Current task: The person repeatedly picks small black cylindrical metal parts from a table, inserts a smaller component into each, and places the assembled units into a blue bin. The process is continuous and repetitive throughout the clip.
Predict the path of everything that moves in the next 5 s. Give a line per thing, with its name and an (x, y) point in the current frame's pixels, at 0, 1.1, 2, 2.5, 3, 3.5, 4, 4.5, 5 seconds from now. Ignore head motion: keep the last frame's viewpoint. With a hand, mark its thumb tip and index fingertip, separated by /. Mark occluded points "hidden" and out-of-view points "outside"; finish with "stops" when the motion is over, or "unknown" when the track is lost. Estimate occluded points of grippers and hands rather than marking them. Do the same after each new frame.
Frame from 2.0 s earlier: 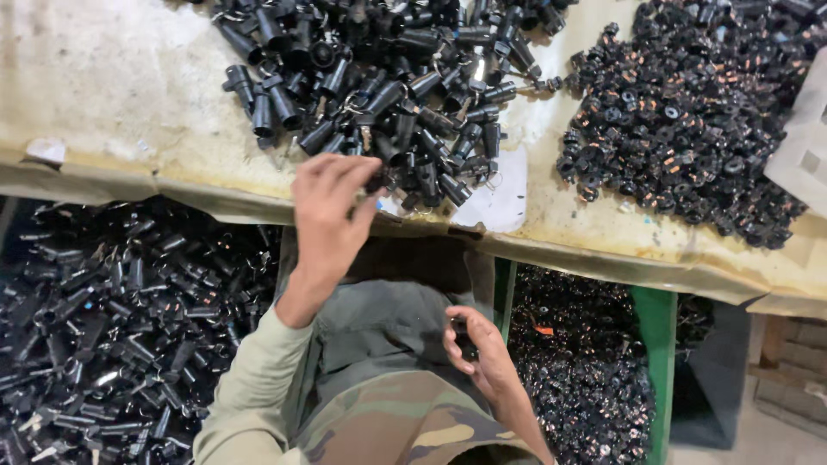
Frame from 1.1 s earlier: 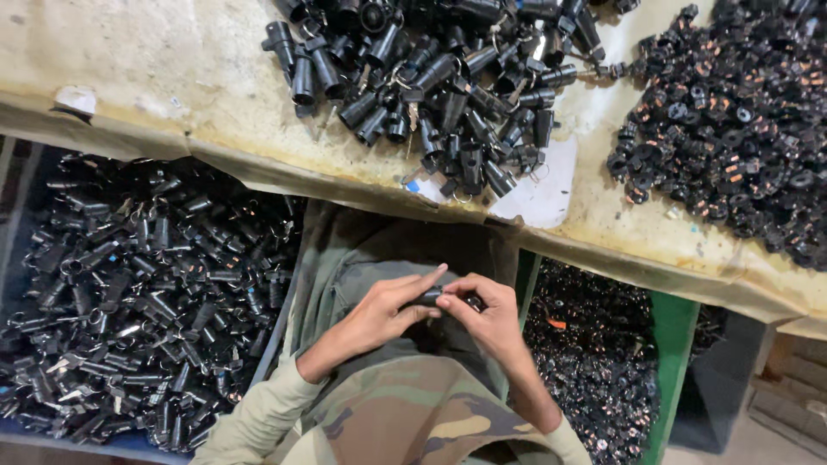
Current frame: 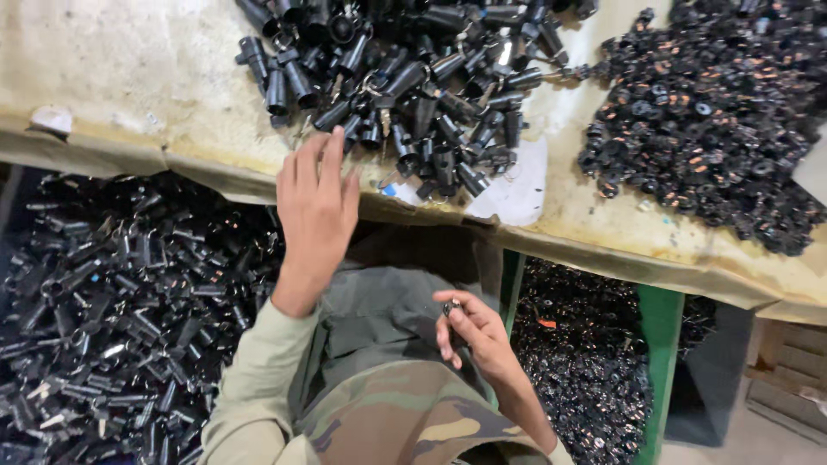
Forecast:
black cylindrical lock barrel: (349, 130) (428, 310) hidden hidden hidden hidden hidden hidden hidden
black cylindrical lock barrel: hidden hidden hidden (324, 109) (344, 65) (384, 107) hidden hidden hidden
handful of small black inserts: (451, 314) (463, 314) (435, 313) (446, 319) (423, 328) (455, 288) (528, 182) (519, 185) (515, 186)
left hand: (353, 172)/(339, 136) (420, 327)/(432, 277) (372, 217)/(362, 200) (336, 121)/(314, 91) (337, 72)/(308, 51) (409, 113)/(389, 75) (416, 117)/(401, 83) (415, 127)/(403, 93) (415, 129)/(403, 95)
right hand: (454, 312)/(439, 300) (431, 318)/(428, 310) (428, 311)/(412, 310) (449, 324)/(442, 307) (419, 331)/(422, 325) (441, 291)/(450, 288) (512, 162)/(529, 165) (504, 171)/(522, 175) (499, 172)/(517, 176)

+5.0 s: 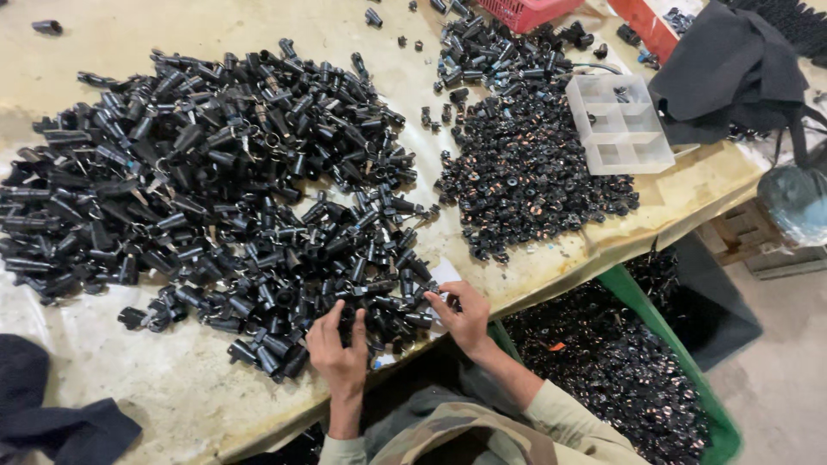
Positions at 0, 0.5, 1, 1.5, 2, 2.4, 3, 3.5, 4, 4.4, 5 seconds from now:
black cylindrical lock barrel: (348, 318) (332, 328) (321, 336) (404, 368) (467, 384) (483, 387) hidden hidden hidden hidden hidden
black cylindrical lock barrel: hidden hidden hidden hidden hidden hidden hidden hidden (369, 319) (331, 310) (432, 383)
handful of small black inserts: (445, 296) (439, 305) (437, 307) (451, 322) (485, 364) (495, 373) (450, 361) (440, 353) (460, 360) (453, 379) (451, 359)
left hand: (359, 313)/(338, 301) (336, 307)/(311, 306) (312, 314)/(289, 312) (410, 360)/(396, 332) (460, 395)/(455, 347) (475, 393)/(469, 349) (336, 432)/(329, 427) (401, 343)/(388, 316) (392, 326)/(381, 312) (351, 309)/(319, 299) (446, 399)/(430, 352)
right hand: (428, 295)/(441, 289) (417, 304)/(431, 294) (415, 306)/(429, 296) (448, 321)/(451, 316) (477, 376)/(467, 368) (489, 372)/(486, 362) (458, 366)/(439, 348) (443, 351)/(428, 347) (465, 368)/(452, 355) (455, 379)/(454, 375) (450, 365)/(452, 358)

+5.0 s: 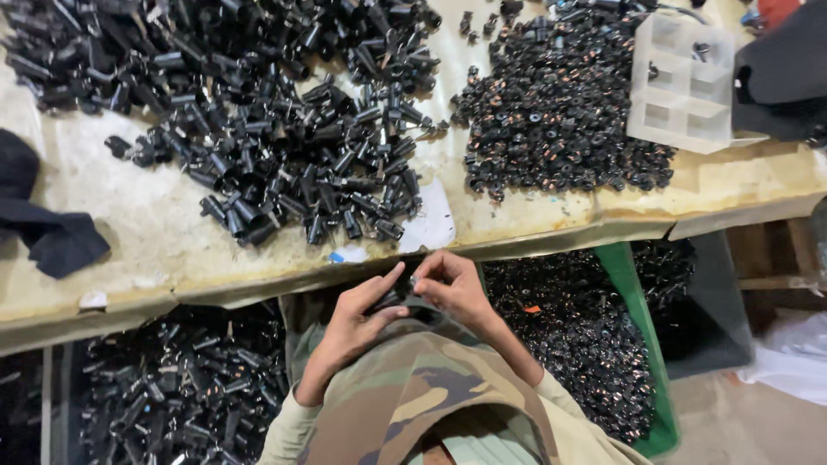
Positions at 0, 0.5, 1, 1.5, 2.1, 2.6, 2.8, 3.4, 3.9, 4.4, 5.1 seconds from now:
black cylindrical lock barrel: (392, 294) (390, 311) (277, 337) hidden hidden hidden hidden hidden hidden hidden hidden
black cylindrical lock barrel: hidden hidden hidden (312, 232) (375, 298) (378, 291) (380, 297) (382, 323) hidden hidden hidden
handful of small black inserts: (419, 280) (415, 306) (394, 318) (407, 314) (404, 295) (392, 287) (395, 297) (396, 317) hidden hidden hidden
left hand: (401, 313)/(398, 265) (396, 328)/(387, 279) (291, 322)/(277, 309) (321, 241)/(304, 222) (393, 312)/(387, 277) (379, 307)/(381, 265) (384, 308)/(383, 267) (400, 327)/(394, 300) (270, 316)/(272, 310) (285, 299)/(271, 288) (299, 293)/(292, 283)
right hand: (416, 285)/(421, 279) (410, 305)/(409, 295) (407, 315)/(391, 307) (403, 308)/(399, 311) (407, 301)/(404, 292) (391, 287)/(395, 281) (399, 301)/(393, 291) (397, 319)/(393, 317) (512, 282)/(520, 275) (478, 302)/(513, 303) (466, 232)/(474, 232)

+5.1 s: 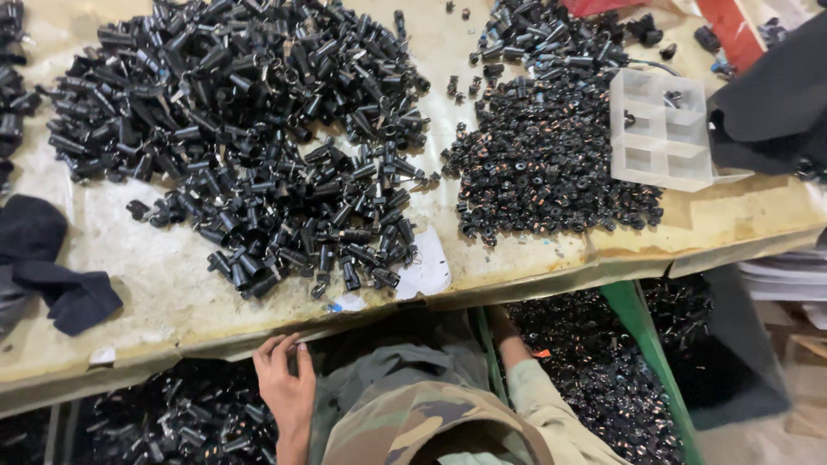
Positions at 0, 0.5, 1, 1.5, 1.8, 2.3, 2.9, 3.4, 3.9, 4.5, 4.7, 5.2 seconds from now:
black cylindrical lock barrel: hidden hidden hidden (418, 174) (418, 176) (393, 164) (394, 335) (383, 364) hidden hidden hidden hidden
black cylindrical lock barrel: hidden hidden hidden hidden hidden hidden hidden hidden hidden (291, 284) (282, 274) (363, 355)
handful of small black inserts: hidden hidden (528, 327) (543, 352) (540, 348) (531, 351) (434, 321) (416, 355) (427, 372) (445, 380) (432, 364) (435, 363)
left hand: (302, 345)/(295, 335) (265, 250)/(214, 237) (322, 243)/(293, 221) (415, 173)/(423, 153) (414, 175)/(421, 157) (410, 167)/(405, 146) (406, 354)/(397, 308) (390, 378)/(375, 333) (259, 400)/(246, 400) (297, 294)/(277, 281) (298, 281)/(277, 266) (371, 364)/(377, 330)
right hand: (467, 278)/(475, 277) (496, 287)/(496, 280) (533, 297)/(526, 289) (557, 326)/(548, 315) (565, 329)/(542, 319) (548, 324)/(527, 319) (417, 324)/(420, 325) (400, 354)/(399, 347) (415, 341)/(393, 344) (428, 347)/(416, 345) (429, 343)/(416, 333) (438, 347)/(427, 340)

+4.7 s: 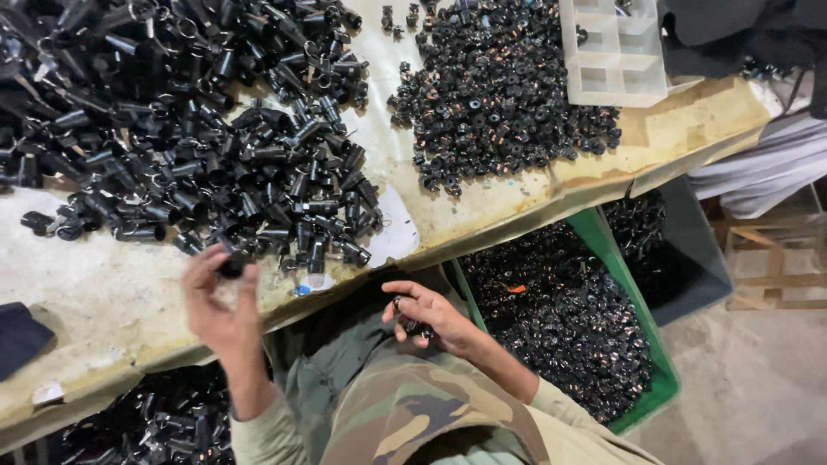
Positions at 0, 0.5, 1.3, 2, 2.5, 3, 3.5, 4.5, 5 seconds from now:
black cylindrical lock barrel: (230, 264) (339, 331) (370, 341) hidden hidden hidden hidden hidden hidden
black cylindrical lock barrel: hidden hidden hidden (213, 259) (177, 250) (337, 329) (370, 337) (371, 334) (370, 349)
handful of small black inserts: (412, 323) (416, 321) (400, 326) (402, 309) (419, 310) (418, 328) (409, 319) (407, 318) (405, 332)
left hand: (250, 268)/(222, 256) (349, 337)/(349, 302) (381, 355)/(368, 313) (234, 278)/(208, 274) (200, 253)/(170, 249) (322, 316)/(337, 287) (383, 348)/(358, 298) (379, 352)/(361, 308) (380, 360)/(365, 319)
right hand: (406, 303)/(392, 295) (416, 305)/(404, 299) (386, 339)/(382, 334) (393, 304)/(384, 305) (421, 317)/(410, 302) (408, 342)/(403, 330) (389, 332)/(384, 321) (389, 323)/(385, 317) (390, 340)/(386, 332)

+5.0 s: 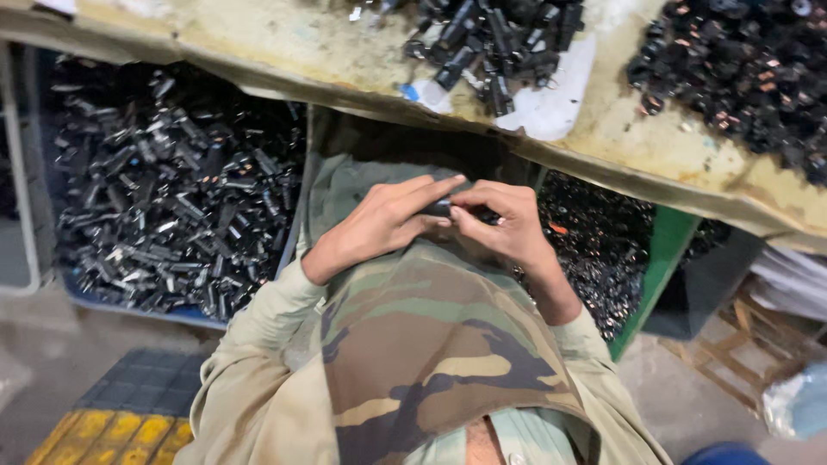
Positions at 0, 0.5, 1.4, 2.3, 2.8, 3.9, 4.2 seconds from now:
black cylindrical lock barrel: hidden hidden hidden hidden (478, 13) (449, 199) hidden
handful of small black inserts: (481, 213) (478, 202) (510, 168) (489, 171) (501, 166) (496, 189) (492, 169)
left hand: (442, 224)/(459, 175) (253, 172)/(246, 167) (169, 158)/(128, 140) (477, 68)/(454, 22) (498, 27)/outside (451, 218)/(449, 171) (253, 162)/(233, 154)
right hand: (459, 209)/(462, 200) (477, 176)/(465, 173) (536, 137)/(497, 152) (502, 150)/(481, 141) (508, 143)/(493, 135) (469, 181)/(465, 176) (502, 159)/(493, 140)

